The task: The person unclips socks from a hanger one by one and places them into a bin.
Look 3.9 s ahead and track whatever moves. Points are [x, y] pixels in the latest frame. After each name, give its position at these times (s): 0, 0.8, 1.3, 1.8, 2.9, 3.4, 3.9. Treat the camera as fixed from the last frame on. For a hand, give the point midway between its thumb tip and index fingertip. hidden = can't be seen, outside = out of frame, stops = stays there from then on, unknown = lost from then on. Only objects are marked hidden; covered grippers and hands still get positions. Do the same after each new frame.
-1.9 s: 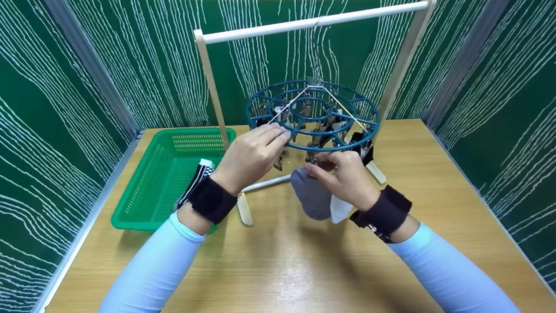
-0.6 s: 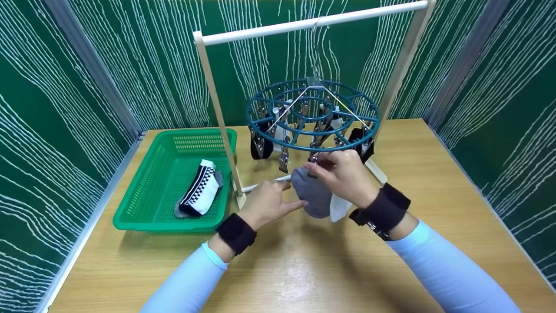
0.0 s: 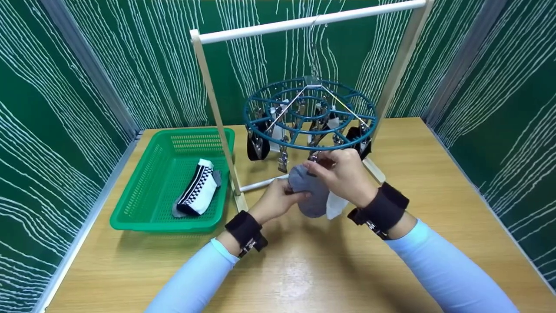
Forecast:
gray sock: [309, 190] [303, 201] [295, 210] [263, 205] [193, 164] [197, 182] [197, 190]
left hand: [322, 190] [314, 204] [306, 204] [277, 195] [198, 156] [211, 162] [208, 175]

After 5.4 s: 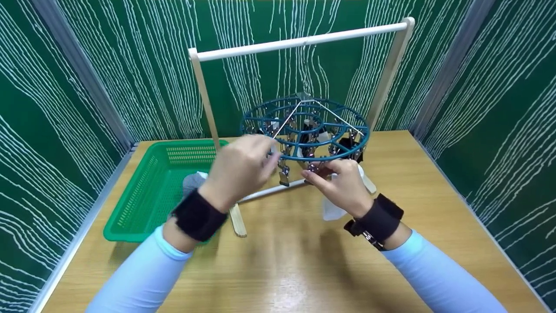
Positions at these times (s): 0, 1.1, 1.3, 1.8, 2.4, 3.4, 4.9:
left hand: [289, 149] [299, 152] [295, 152] [282, 152] [271, 144] [287, 152] [285, 152]
right hand: [316, 171] [312, 176] [314, 176] [337, 160] [353, 147] [347, 153] [308, 174]

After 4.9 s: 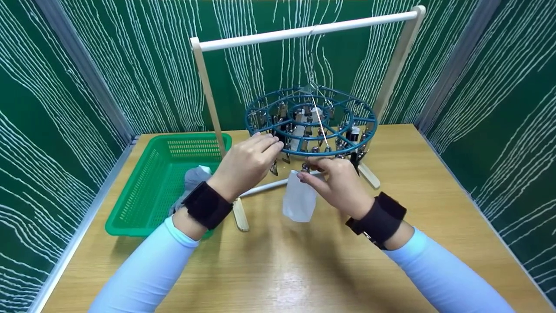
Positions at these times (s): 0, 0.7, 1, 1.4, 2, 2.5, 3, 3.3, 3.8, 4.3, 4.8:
white sock: [299, 197] [299, 197] [299, 197] [299, 197] [304, 196] [298, 205] [275, 217] [256, 209] [202, 182] [193, 164] [202, 178]
left hand: [290, 145] [294, 157] [303, 184] [307, 191] [315, 193] [308, 204] [290, 212] [269, 203] [217, 174] [209, 155] [216, 172]

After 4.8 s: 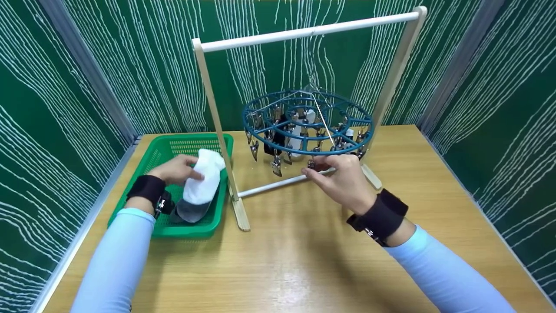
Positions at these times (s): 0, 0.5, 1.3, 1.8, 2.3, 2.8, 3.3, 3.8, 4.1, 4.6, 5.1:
white sock: [203, 177] [198, 192] [194, 188] stops
left hand: [218, 172] [203, 184] [210, 151] [229, 135] [287, 141] [295, 143] [286, 143] [276, 142] [274, 138] [272, 133] [307, 146]
right hand: [318, 167] [319, 167] [320, 166] [320, 166] [321, 165] [316, 168] [320, 166] [367, 139] [373, 136] [366, 141] [354, 146]

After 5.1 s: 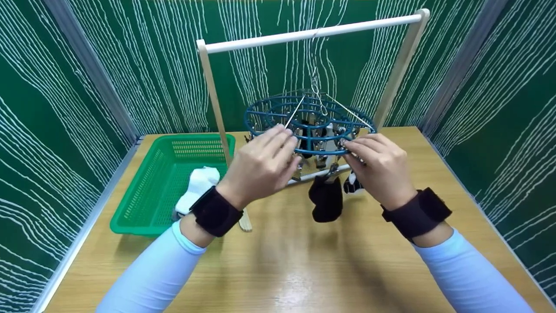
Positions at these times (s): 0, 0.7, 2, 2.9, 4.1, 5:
black sock: [327, 199] [327, 199] [327, 199] [327, 199] [304, 202] [289, 210]
left hand: [309, 147] [303, 145] [294, 143] [308, 197] [318, 200] [297, 208]
right hand: [356, 147] [342, 149] [317, 168] [319, 167] [325, 168] [324, 168]

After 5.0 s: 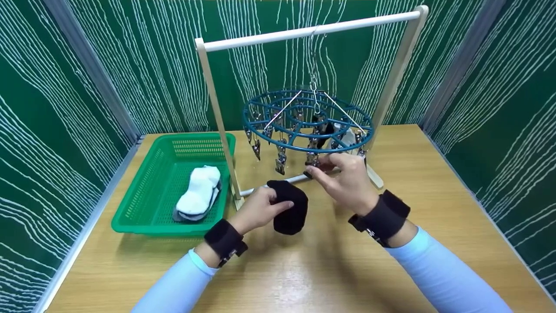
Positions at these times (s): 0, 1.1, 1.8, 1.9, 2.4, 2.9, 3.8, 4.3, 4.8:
black sock: [289, 207] [223, 183] [198, 175] [200, 176] [198, 190] [195, 192] [197, 198] stops
left hand: [297, 206] [229, 180] [203, 164] [207, 167] [208, 176] [204, 181] [206, 128] [248, 128] [298, 145]

